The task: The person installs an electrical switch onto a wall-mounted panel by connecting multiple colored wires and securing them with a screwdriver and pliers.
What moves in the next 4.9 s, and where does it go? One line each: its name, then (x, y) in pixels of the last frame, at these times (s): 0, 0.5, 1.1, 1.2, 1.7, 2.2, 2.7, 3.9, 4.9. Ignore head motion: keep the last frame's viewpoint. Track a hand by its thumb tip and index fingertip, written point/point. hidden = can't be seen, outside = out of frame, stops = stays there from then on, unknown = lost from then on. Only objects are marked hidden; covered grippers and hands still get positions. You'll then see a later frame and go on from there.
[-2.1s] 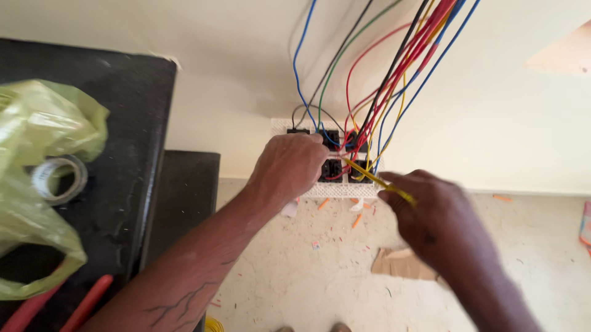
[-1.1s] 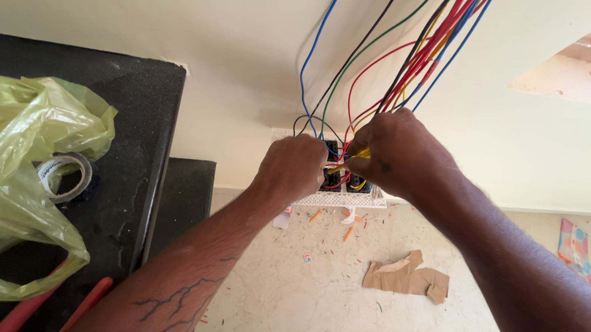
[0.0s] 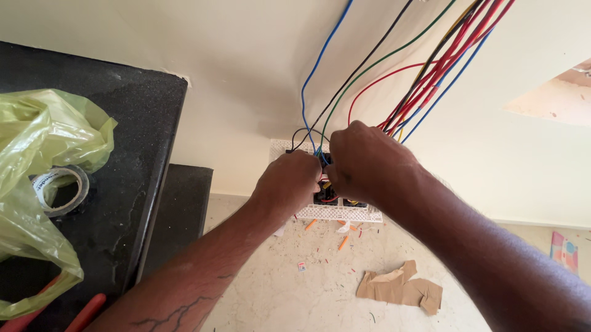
yellow screwdriver: (327, 184) (329, 183) (326, 186) (326, 186) (324, 186) (321, 188) hidden hidden (347, 192)
white switch panel with black modules: (325, 182) (325, 183) (324, 182) (324, 182) (322, 182) (321, 183) (317, 185) (318, 183) (337, 192)
left hand: (314, 189)/(309, 184) (308, 187)/(311, 180) (311, 190)/(307, 184) (310, 188)/(306, 184) (305, 191)/(302, 191) (301, 192)/(300, 190) (305, 185)/(306, 184) (318, 184)/(311, 183) (312, 212)/(314, 199)
right hand: (336, 179)/(348, 175) (336, 176)/(344, 173) (341, 174)/(354, 173) (342, 176)/(351, 176) (346, 181)/(343, 181) (344, 182)/(343, 179) (333, 188)/(328, 179) (334, 191)/(336, 185) (361, 192)/(374, 180)

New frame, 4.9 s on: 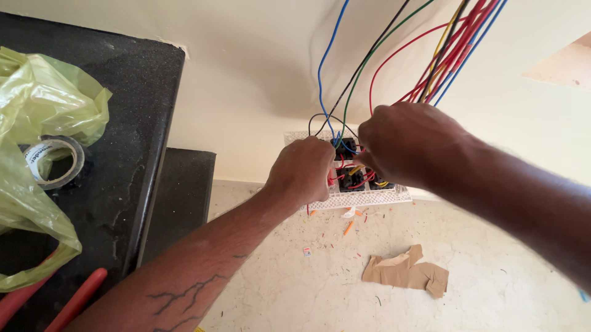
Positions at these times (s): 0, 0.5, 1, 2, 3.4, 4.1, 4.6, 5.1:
yellow screwdriver: (356, 170) (362, 172) (363, 175) (373, 177) (382, 178) (373, 175) stops
white switch panel with black modules: (344, 171) (343, 167) (344, 165) (347, 163) stops
left hand: (318, 192)/(321, 178) (321, 196)/(324, 171) (324, 192)/(328, 167) (328, 187)/(335, 166) (333, 175)/(338, 164) (330, 177)/(338, 163) (326, 181)/(334, 165) (326, 181)/(335, 164)
right hand: (370, 169)/(384, 156) (375, 168)/(365, 154) (382, 183)/(402, 176) (397, 188)/(404, 179) (407, 186)/(419, 190) (389, 178)/(409, 184) (398, 179)/(411, 181) (387, 166)/(410, 185)

